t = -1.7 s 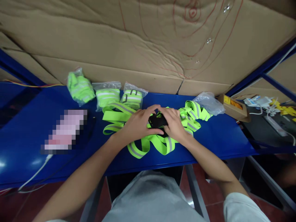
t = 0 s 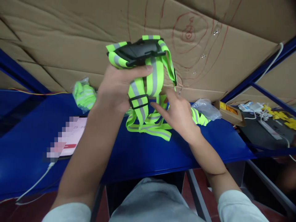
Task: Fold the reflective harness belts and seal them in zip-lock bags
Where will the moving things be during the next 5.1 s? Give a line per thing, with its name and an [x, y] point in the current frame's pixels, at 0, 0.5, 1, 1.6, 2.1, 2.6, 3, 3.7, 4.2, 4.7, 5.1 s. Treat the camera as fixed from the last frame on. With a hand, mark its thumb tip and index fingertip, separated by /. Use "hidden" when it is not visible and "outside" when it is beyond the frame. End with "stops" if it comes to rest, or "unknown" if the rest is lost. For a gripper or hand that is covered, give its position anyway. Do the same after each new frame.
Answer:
neon green reflective harness belt: [143, 83] [111, 65] [137, 79] [157, 102] [156, 105] [155, 102] [161, 104] [164, 107] [179, 103] [170, 114] [173, 114]
left hand: [154, 71]/[150, 55] [115, 50]/[98, 25] [150, 74]/[144, 50] [169, 88]/[159, 71] [168, 89]/[158, 80] [167, 87]/[158, 73] [172, 93]/[166, 75] [174, 99]/[165, 82] [190, 111]/[190, 102] [176, 77]/[188, 95] [179, 112]/[186, 87]
right hand: [156, 102]/[157, 96] [153, 107]/[152, 108] [180, 88]/[176, 67] [175, 85]/[167, 83] [171, 89]/[164, 86] unknown

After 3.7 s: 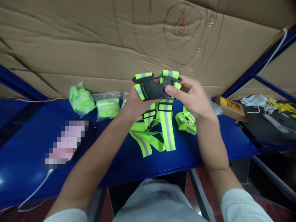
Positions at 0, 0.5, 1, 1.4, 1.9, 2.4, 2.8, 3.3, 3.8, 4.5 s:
neon green reflective harness belt: [157, 108] [171, 102] [161, 115] [165, 114] [162, 105] [168, 104] [170, 103] [169, 105] [174, 96] [172, 90]
left hand: [167, 99]/[158, 81] [184, 110]/[185, 100] [162, 75]/[181, 94] [171, 112]/[179, 85] [162, 78]/[180, 87] [172, 106]/[176, 96] [175, 100]/[180, 94] [175, 108]/[181, 101] [171, 101]/[177, 93] unknown
right hand: [172, 90]/[160, 83] [177, 81]/[172, 69] [182, 100]/[167, 87] [179, 101]/[172, 83] [178, 91]/[166, 76] [178, 108]/[167, 82] [171, 100]/[169, 81] [191, 117]/[176, 78] [174, 92]/[177, 75] [185, 79]/[182, 69]

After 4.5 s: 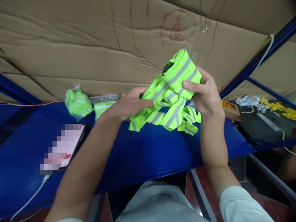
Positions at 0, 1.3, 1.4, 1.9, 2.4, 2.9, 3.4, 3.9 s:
neon green reflective harness belt: [170, 93] [167, 86] [166, 85] [166, 83] [172, 86] [170, 88] [169, 86] [165, 88]
right hand: [183, 81]/[180, 72] [171, 86]/[174, 69] [171, 87]/[174, 70] [166, 90]/[169, 74] [177, 88]/[182, 73] [173, 89]/[179, 76] [173, 87]/[179, 76] [170, 95]/[172, 80]

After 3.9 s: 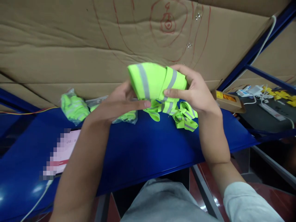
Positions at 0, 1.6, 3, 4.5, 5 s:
neon green reflective harness belt: [156, 85] [152, 98] [158, 81] [144, 87] [157, 100]
clear zip-lock bag: [211, 105] [211, 105] [211, 105] [207, 102] [194, 90]
left hand: [156, 108]/[156, 85] [143, 73]/[154, 78] [144, 77]/[156, 79] [150, 82]/[147, 80] [167, 97]/[162, 91]
right hand: [162, 93]/[164, 76] [159, 91]/[144, 84] [159, 77]/[161, 68] [186, 99]/[194, 98] [185, 89]/[184, 87]

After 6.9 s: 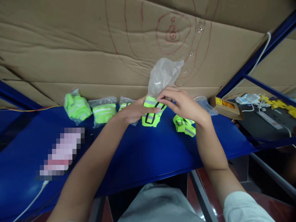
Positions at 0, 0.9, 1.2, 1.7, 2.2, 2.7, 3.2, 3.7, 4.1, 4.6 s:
neon green reflective harness belt: [153, 112] [144, 91] [148, 90] [154, 80] [143, 80] [132, 78] [137, 83] [161, 118] [156, 140] [146, 144]
clear zip-lock bag: [164, 77] [135, 42] [132, 37] [128, 34] [110, 42] [115, 59] [140, 83] [158, 114] [155, 138] [146, 143]
left hand: [163, 111]/[161, 100] [152, 96]/[150, 82] [139, 71]/[154, 74] [157, 83]/[155, 75] [153, 82]/[147, 73] [151, 83]/[148, 79] [154, 86]/[158, 90] [150, 96]/[144, 86] [153, 129]/[149, 113] [146, 122]/[150, 126]
right hand: [159, 100]/[158, 104] [148, 89]/[144, 83] [151, 85]/[148, 81] [162, 80]/[156, 78] [149, 92]/[160, 76] [150, 91]/[157, 84] [164, 89]/[160, 80] [153, 98]/[162, 106] [163, 110]/[158, 114] [159, 133]/[159, 136]

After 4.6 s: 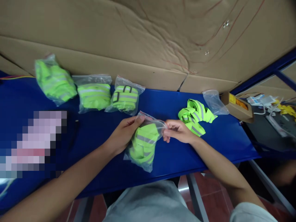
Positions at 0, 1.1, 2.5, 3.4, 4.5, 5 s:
neon green reflective harness belt: [144, 144] [140, 143] [141, 142] [147, 149] [152, 158] [154, 160]
clear zip-lock bag: [145, 141] [141, 137] [141, 135] [147, 142] [152, 151] [154, 154]
left hand: [148, 117]/[151, 122] [144, 116]/[149, 119] [135, 113]/[145, 117] [142, 120]/[151, 124] [151, 129]/[158, 128] [155, 131]/[162, 129]
right hand: [162, 133]/[161, 135] [169, 130]/[170, 127] [163, 129]/[169, 132] [164, 133]/[167, 134] [162, 137]/[165, 138] [161, 139]/[165, 139]

